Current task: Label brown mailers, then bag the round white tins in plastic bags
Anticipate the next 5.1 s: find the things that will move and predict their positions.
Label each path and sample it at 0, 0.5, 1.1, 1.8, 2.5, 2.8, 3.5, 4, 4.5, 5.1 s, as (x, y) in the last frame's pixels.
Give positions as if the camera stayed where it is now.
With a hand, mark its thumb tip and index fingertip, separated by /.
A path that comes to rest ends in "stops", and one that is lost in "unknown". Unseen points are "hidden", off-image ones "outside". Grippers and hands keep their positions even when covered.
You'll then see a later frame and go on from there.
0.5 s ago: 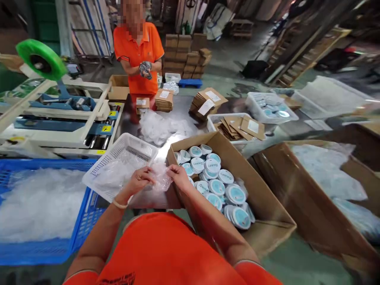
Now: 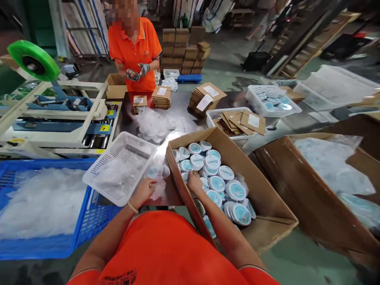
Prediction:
clear bubble bag: (158, 188) (160, 193) (160, 179) (150, 179) hidden hidden hidden hidden hidden hidden
round white tin: hidden (160, 182) (161, 180) (149, 180) hidden hidden hidden hidden hidden hidden
clear bubble bag: hidden hidden hidden (117, 172) (137, 184) (147, 177) (155, 171) (155, 188) (159, 185) (150, 177)
round white tin: hidden hidden hidden hidden hidden hidden hidden (189, 155) (161, 180) (151, 179)
left hand: (150, 190)/(156, 187) (156, 190)/(161, 179) (142, 181)/(147, 173) (134, 174)/(138, 165) (139, 173)/(137, 173) (149, 167)/(145, 166) (148, 176)/(156, 176) (147, 192)/(152, 188) (156, 183)/(159, 172) (146, 178)/(150, 177)

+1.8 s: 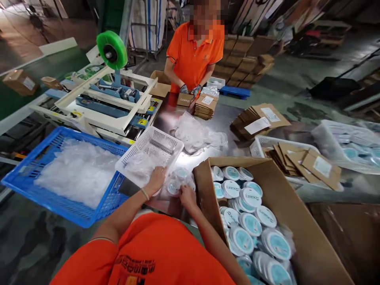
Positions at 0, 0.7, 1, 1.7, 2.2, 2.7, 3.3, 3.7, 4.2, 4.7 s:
clear bubble bag: (145, 168) (173, 193) (185, 190) (188, 183) (181, 200) (186, 199) (177, 185) (172, 185) hidden hidden
round white tin: hidden hidden hidden hidden (230, 180) (190, 194) (177, 188) (172, 186) hidden hidden
clear bubble bag: hidden hidden hidden hidden hidden hidden hidden (147, 165) (155, 167) (192, 188)
left hand: (161, 176)/(167, 168) (179, 183)/(175, 182) (190, 180)/(183, 176) (180, 187)/(188, 189) (171, 200)/(177, 198) (185, 196)/(190, 186) (173, 185)/(176, 185) (157, 166)/(158, 170) (164, 172)/(169, 172) (179, 186)/(182, 189)
right hand: (182, 191)/(180, 192) (181, 194)/(179, 173) (199, 197)/(194, 195) (220, 181)/(221, 185) (230, 185)/(230, 184) (197, 203)/(194, 190) (182, 185)/(178, 178) (171, 189)/(167, 181) (187, 188)/(183, 185) (201, 184)/(200, 187)

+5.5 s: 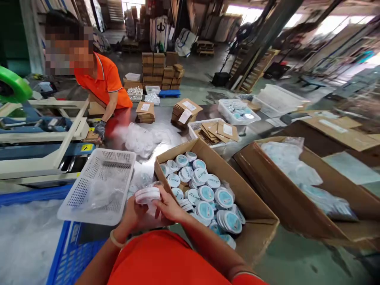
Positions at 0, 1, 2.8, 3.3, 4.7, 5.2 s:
clear bubble bag: (150, 206) (142, 198) hidden hidden hidden hidden
clear bubble bag: hidden (106, 191) (138, 187) (133, 187) (142, 190) (146, 208)
left hand: (144, 205)/(148, 196) (130, 190)/(131, 180) (128, 186)/(123, 186) (126, 188)/(120, 184) (135, 190)/(135, 192) (141, 211)/(144, 207)
right hand: (153, 199)/(152, 192) (144, 193)/(146, 179) (147, 186)/(150, 183) (146, 184)/(149, 180) (143, 185)/(154, 191) (191, 177)/(202, 168)

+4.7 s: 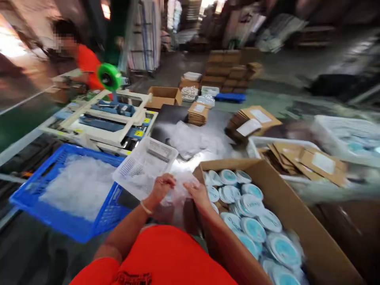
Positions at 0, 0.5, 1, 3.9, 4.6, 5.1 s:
clear bubble bag: (180, 187) (176, 205) (183, 212) hidden hidden hidden
round white tin: hidden (246, 201) (184, 200) hidden hidden hidden
clear bubble bag: hidden hidden hidden (203, 204) (177, 209) (183, 215)
round white tin: hidden hidden hidden hidden (253, 226) (183, 204)
left hand: (173, 183)/(173, 185) (171, 205)/(174, 203) unknown
right hand: (182, 183)/(190, 193) (237, 199)/(256, 196) (187, 208)/(185, 202) (210, 198)/(203, 207) (244, 229)/(255, 221) (192, 209)/(191, 200)

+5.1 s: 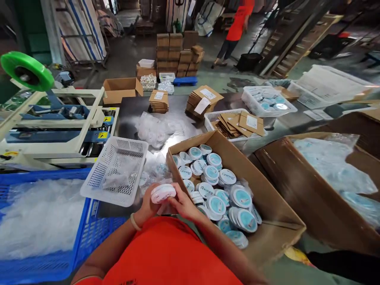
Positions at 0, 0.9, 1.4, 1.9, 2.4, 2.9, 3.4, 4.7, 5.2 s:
large cardboard box of tins: (229, 196) (229, 196) (229, 196) (229, 196) (229, 196) (229, 196) (229, 196) (209, 190) (242, 210)
clear bubble bag: (164, 203) (152, 185) hidden hidden hidden hidden hidden hidden hidden
round white tin: (163, 192) (153, 185) hidden hidden hidden (177, 183) stops
clear bubble bag: hidden (114, 173) (154, 203) (178, 188) (174, 186) (155, 180) (162, 197) hidden (209, 195)
round white tin: hidden hidden hidden hidden hidden (209, 173) (169, 184) hidden (209, 190)
left hand: (162, 196)/(163, 194) (119, 173)/(122, 172) (157, 187)/(152, 193) (174, 187)/(167, 182) (160, 187)/(155, 187) (161, 179)/(158, 185) (166, 187)/(161, 183) unknown
right hand: (169, 195)/(168, 187) (160, 188)/(154, 177) (162, 193)/(161, 187) unknown

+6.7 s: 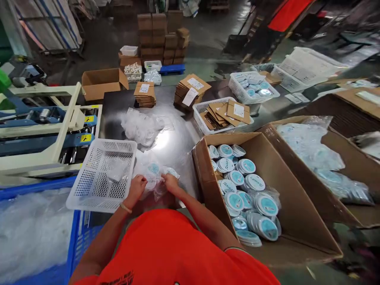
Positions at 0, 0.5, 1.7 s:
round white tin: (171, 175) (187, 183) (178, 158)
clear bubble bag: (153, 182) (164, 189) (171, 185)
round white tin: (153, 184) (162, 190) (173, 184)
left hand: (145, 182)/(144, 184) (166, 188)/(163, 190) (167, 192)/(173, 183)
right hand: (163, 181)/(161, 180) (184, 176)/(185, 174) (187, 153)/(186, 157)

